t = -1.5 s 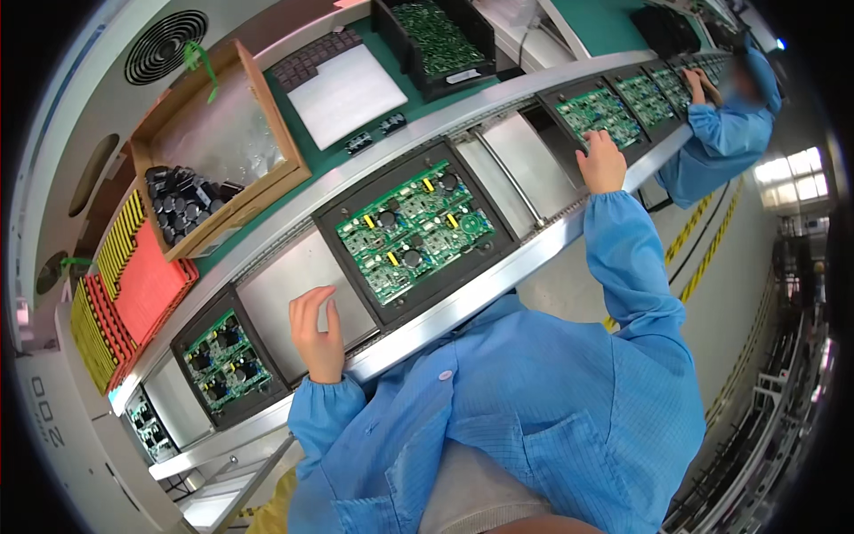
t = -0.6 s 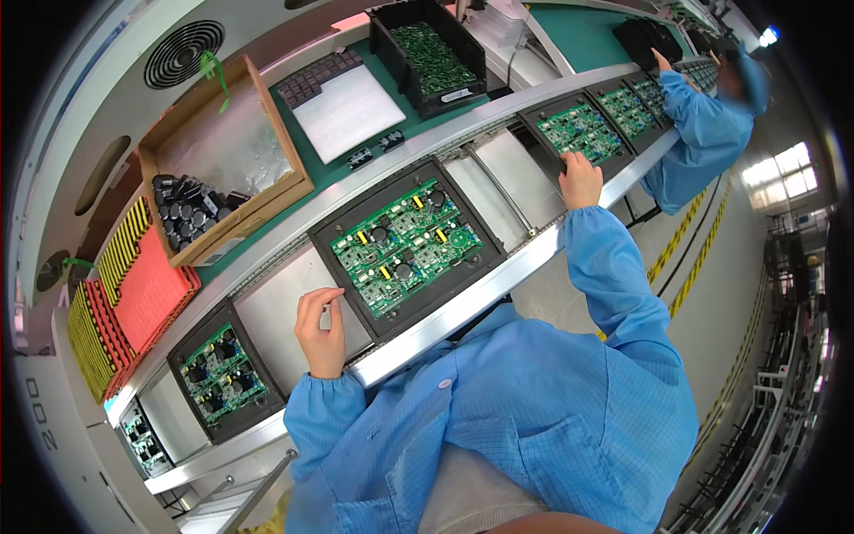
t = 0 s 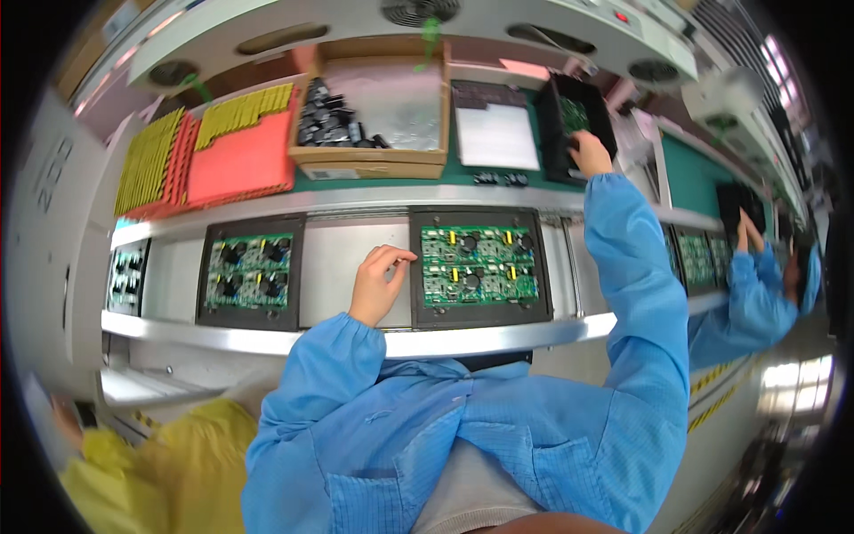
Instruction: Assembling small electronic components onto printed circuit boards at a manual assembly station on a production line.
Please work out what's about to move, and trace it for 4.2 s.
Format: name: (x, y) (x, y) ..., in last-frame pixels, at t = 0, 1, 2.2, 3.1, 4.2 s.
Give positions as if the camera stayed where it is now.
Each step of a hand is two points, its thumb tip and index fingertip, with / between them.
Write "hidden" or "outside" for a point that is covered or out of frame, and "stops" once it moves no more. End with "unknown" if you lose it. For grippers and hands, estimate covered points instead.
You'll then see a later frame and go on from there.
round black capacitor: hidden hidden (449, 177) (424, 267) (451, 287)
left hand: (404, 261)/(412, 258) (396, 140)/(398, 138) (470, 192)/(471, 172) (446, 275)/(456, 248) (472, 292)/(486, 266)
right hand: (570, 148)/(570, 140) (562, 134)/(563, 131) (667, 240)/(667, 231) (662, 274)/(663, 269) (663, 274)/(669, 269)

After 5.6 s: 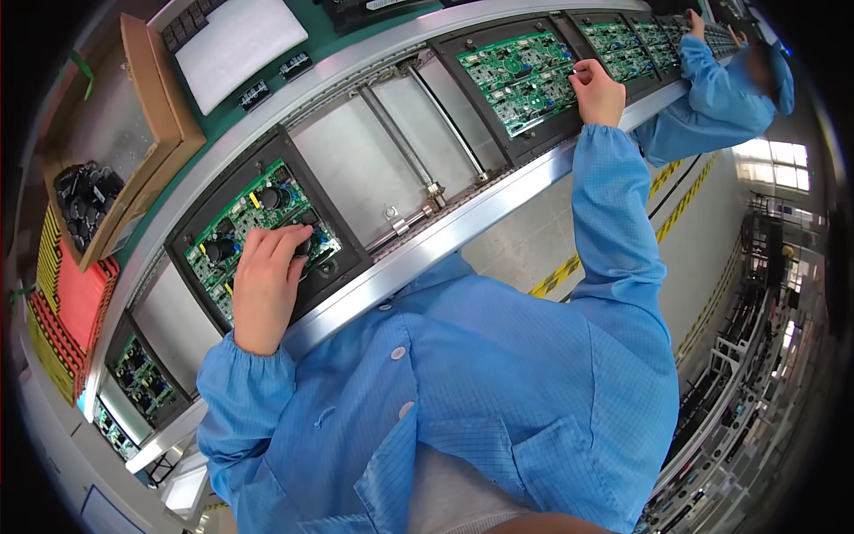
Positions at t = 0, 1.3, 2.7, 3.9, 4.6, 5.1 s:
small black IC chip: hidden hidden (447, 54) (499, 47) hidden hidden
left hand: (299, 261)/(305, 231) (196, 35)/(198, 28) (440, 62)/(443, 49) (503, 47)/(502, 38) (513, 92)/(515, 86) (510, 99)/(511, 89)
right hand: (572, 74)/(578, 68) (215, 18)/(209, 20) (541, 33)/(539, 21) (548, 45)/(543, 32) (586, 77)/(588, 70) (559, 76)/(553, 70)

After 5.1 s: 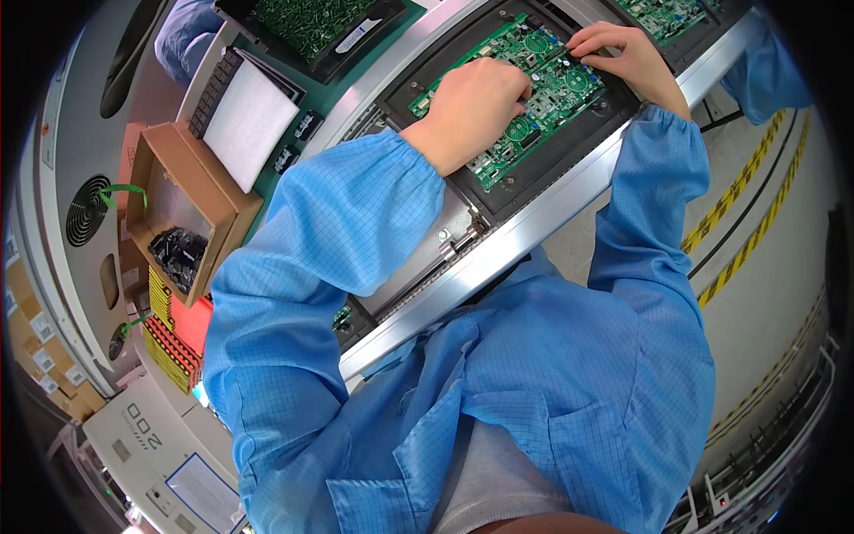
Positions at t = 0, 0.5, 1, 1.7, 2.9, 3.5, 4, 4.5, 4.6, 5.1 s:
yellow and black transformer: hidden hidden hidden hidden hidden (289, 186) (503, 67) (475, 75) (480, 75) (453, 94)
yellow and black transformer: hidden hidden hidden hidden hidden hidden (126, 305) (380, 144) (391, 142) (398, 140)
left hand: (517, 115)/(517, 101) (513, 115)/(513, 100) (519, 105)/(520, 93) (243, 230)/(244, 216) (163, 293)/(156, 292) (170, 289)/(162, 286) (131, 308)/(117, 303) (387, 149)/(383, 130) (397, 149)/(395, 131) (404, 150)/(400, 132)
right hand: (587, 59)/(576, 53) (581, 55)/(574, 50) (592, 31)/(590, 29) (616, 9)/(609, 2) (166, 262)/(165, 259) (302, 187)/(276, 177) (508, 75)/(489, 49) (477, 82)/(458, 65) (479, 82)/(462, 64) (454, 96)/(444, 84)

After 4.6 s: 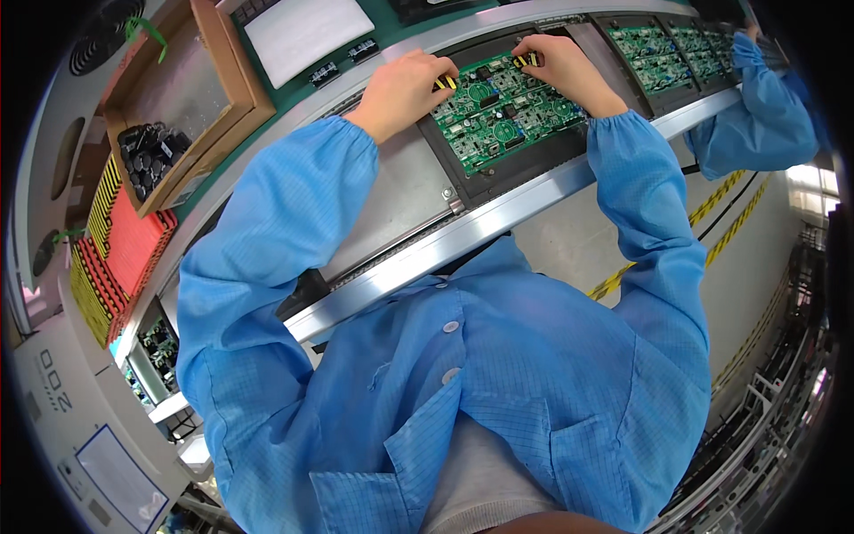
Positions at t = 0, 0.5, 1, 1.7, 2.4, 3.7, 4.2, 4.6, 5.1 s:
yellow and black transformer: (526, 60) (526, 58) (530, 57) (506, 68) stops
yellow and black transformer: hidden hidden hidden (480, 126) (481, 132) hidden hidden (451, 152) (451, 152)
yellow and black transformer: hidden hidden hidden (556, 55) (549, 101) hidden hidden (522, 119) (522, 119)
round black capacitor: hidden hidden hidden hidden hidden (166, 129) (151, 132) (399, 95) (449, 97)
round black capacitor: hidden hidden hidden hidden hidden (183, 114) (185, 84) (461, 8) (530, 70)
left hand: (450, 90)/(451, 76) (455, 93)/(455, 79) (455, 94)/(457, 77) (475, 138)/(484, 125) (472, 140)/(480, 128) (166, 148)/(175, 117) (160, 132)/(153, 116) (412, 110)/(403, 78) (459, 111)/(456, 86)
right hand: (523, 65)/(515, 48) (526, 60)/(523, 49) (530, 58)/(523, 47) (544, 59)/(540, 46) (549, 105)/(543, 85) (185, 127)/(182, 110) (187, 91)/(182, 78) (469, 13)/outside (540, 79)/(526, 59)

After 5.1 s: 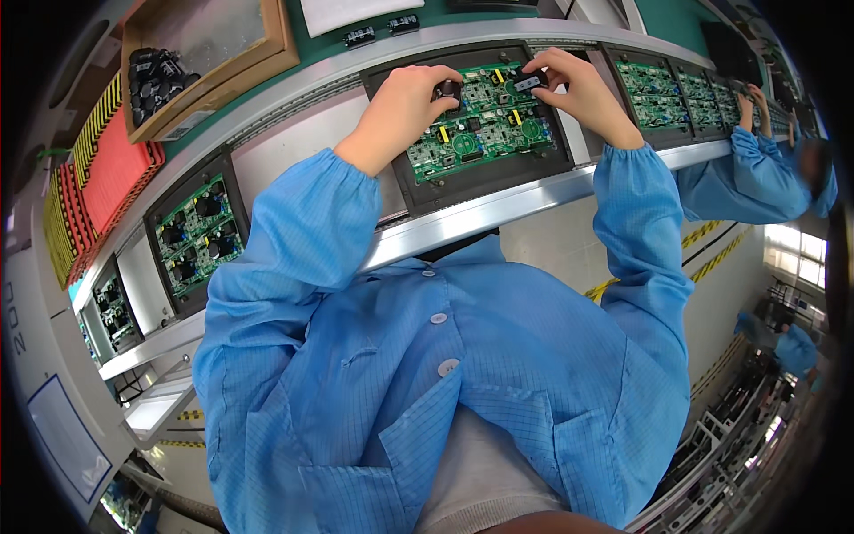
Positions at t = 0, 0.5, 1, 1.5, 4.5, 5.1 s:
round black capacitor: (448, 91) (452, 91) (451, 92) (400, 98) hidden hidden
round black capacitor: (530, 81) (521, 82) (521, 82) (455, 71) hidden (416, 96)
left hand: (455, 106)/(457, 82) (449, 104)/(455, 82) (438, 105)/(443, 84) (383, 101)/(393, 81) unknown
right hand: (538, 91)/(528, 71) (514, 92)/(510, 72) (511, 90)/(501, 69) (446, 83)/(443, 65) (492, 155)/(489, 160) (493, 172)/(492, 175)

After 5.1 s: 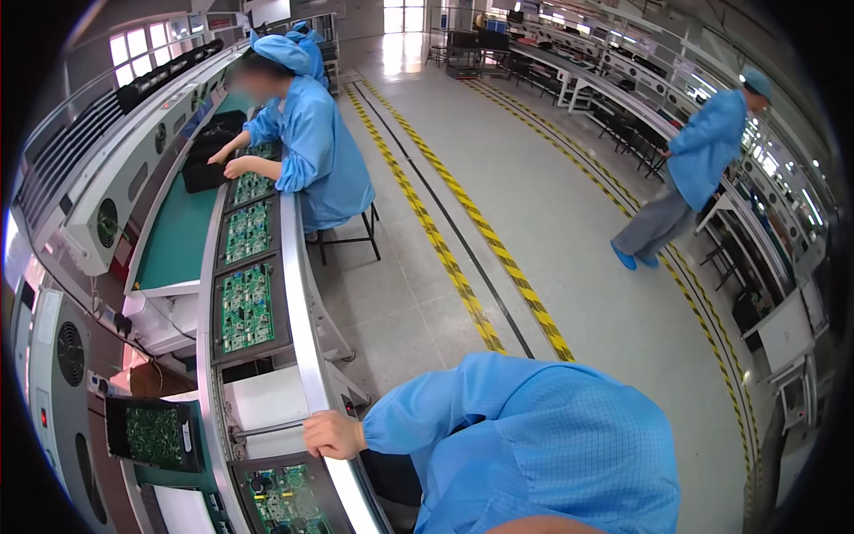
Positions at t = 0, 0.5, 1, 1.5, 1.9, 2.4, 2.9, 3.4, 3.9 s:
round black capacitor: hidden hidden hidden outside outside outside (298, 528) (303, 520) (306, 530)
right hand: (321, 450)/(323, 452) (328, 450)/(324, 454) (303, 433)/(294, 434) outside outside (264, 519)/(242, 519) (309, 499)/(295, 511) (320, 502)/(301, 509) (300, 495)/(287, 487)

